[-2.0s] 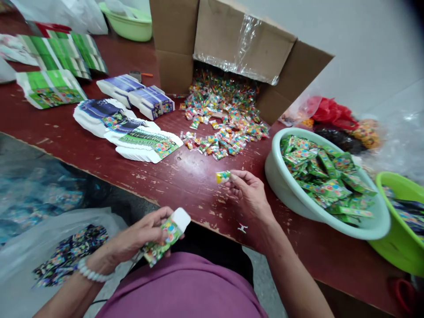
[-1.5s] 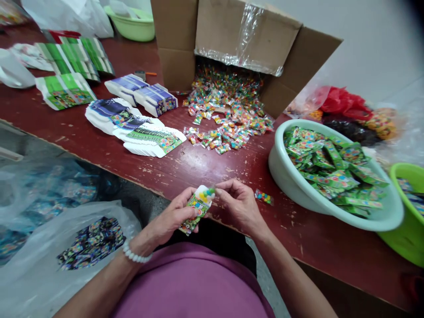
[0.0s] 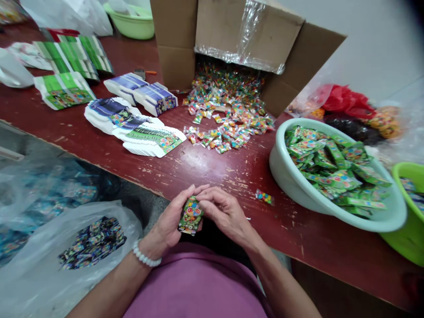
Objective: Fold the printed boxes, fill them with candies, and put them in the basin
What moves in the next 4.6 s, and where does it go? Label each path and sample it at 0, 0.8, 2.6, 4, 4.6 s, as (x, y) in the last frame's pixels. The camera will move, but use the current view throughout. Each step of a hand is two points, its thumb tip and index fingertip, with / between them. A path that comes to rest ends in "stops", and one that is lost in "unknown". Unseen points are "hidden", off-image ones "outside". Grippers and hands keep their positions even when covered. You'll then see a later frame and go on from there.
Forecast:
green printed candy box: (169, 141) (163, 141) (184, 184) (193, 212) (204, 209)
left hand: (196, 188)/(208, 187) (165, 147)/(156, 137) (176, 186)/(169, 192) (211, 219)/(207, 221) (205, 207)/(198, 187)
right hand: (196, 207)/(195, 205) (299, 169)/(344, 143) (226, 204)/(226, 190) (200, 207)/(199, 198) (208, 198)/(211, 188)

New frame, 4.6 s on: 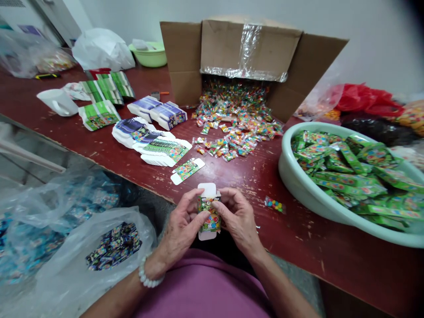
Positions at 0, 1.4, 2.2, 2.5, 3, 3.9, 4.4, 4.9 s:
green printed candy box: (209, 213) (205, 216) (197, 215) (189, 244) (160, 258) (195, 217) (195, 225) (197, 226)
small packet of colorful candies: hidden hidden hidden hidden (228, 169) (205, 200) hidden hidden
left hand: (211, 212)/(205, 193) (204, 194)/(220, 212) (202, 200)/(206, 195) (197, 226)/(197, 225) (159, 263)/(166, 249) (203, 223)/(207, 206) (203, 205)/(208, 211) (195, 193)/(212, 197)
right hand: (213, 203)/(217, 194) (209, 198)/(213, 201) (215, 181)/(212, 182) (228, 156)/(233, 153) (230, 166)/(233, 168) (213, 203)/(212, 206) (205, 211)/(206, 199) (206, 209)/(203, 211)

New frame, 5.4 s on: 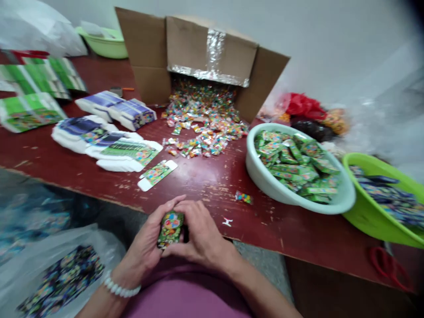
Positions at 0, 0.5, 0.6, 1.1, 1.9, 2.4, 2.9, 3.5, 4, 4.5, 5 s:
green printed candy box: (171, 230) (298, 129) hidden hidden hidden hidden hidden hidden hidden hidden hidden
green printed candy box: (157, 174) (161, 167) (161, 170) (166, 178) (170, 220) (176, 211) (180, 205) (179, 220) (176, 224) (181, 222) (183, 222)
left hand: (176, 202)/(184, 195) (162, 174)/(152, 161) (160, 176)/(151, 167) (169, 181)/(159, 180) (171, 240)/(187, 229) (190, 214)/(191, 216) (182, 208)/(171, 185) (182, 210)/(183, 205) (175, 197)/(193, 202) (178, 199)/(195, 200) (185, 194)/(193, 191)
right hand: (164, 248)/(172, 210) (276, 144)/(325, 111) (285, 138)/(320, 112) (187, 180)/(194, 166) (178, 207)/(183, 186) (182, 200)/(182, 207) (189, 197)/(189, 188) (188, 204)/(190, 190) (187, 207)/(188, 210) (187, 205)/(190, 207) (188, 211)/(185, 205)

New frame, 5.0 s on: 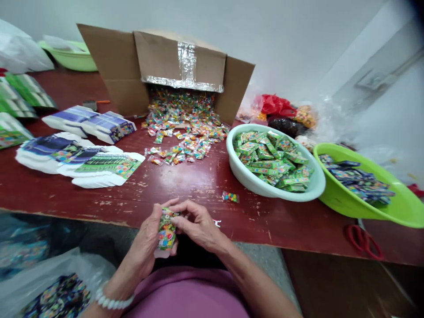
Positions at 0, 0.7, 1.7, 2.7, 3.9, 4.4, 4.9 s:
green printed candy box: (166, 232) (149, 218) (141, 222) (150, 233) (165, 217) hidden hidden
green printed candy box: (127, 167) (127, 167) (127, 167) (127, 167) (127, 167) (127, 168) (146, 181)
left hand: (166, 203)/(178, 200) (147, 221)/(148, 210) (148, 231)/(151, 213) (155, 211)/(163, 215) (148, 196)/(163, 194) (126, 177)/(118, 173) (141, 184)/(134, 184)
right hand: (170, 221)/(167, 215) (170, 165)/(163, 155) (177, 190)/(182, 190) (152, 215)/(156, 212) (176, 222)/(170, 196) unknown

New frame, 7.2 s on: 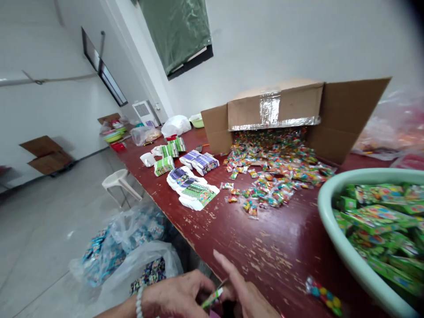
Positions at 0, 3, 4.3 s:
green printed candy box: (215, 297) (181, 277) (185, 277)
left hand: outside (200, 239)/(224, 260) (207, 250)/(212, 275)
right hand: outside/(212, 259) (207, 255)/(209, 262) (197, 265)/(199, 261)

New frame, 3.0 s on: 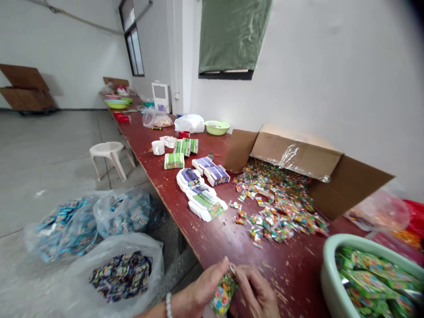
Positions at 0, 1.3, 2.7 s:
green printed candy box: (224, 292) (215, 294) (223, 246)
left hand: (230, 256)/(244, 282) (227, 267)/(227, 293) (224, 238)/(213, 232)
right hand: (236, 274)/(229, 280) (223, 281)/(222, 277) (258, 251)/(255, 246)

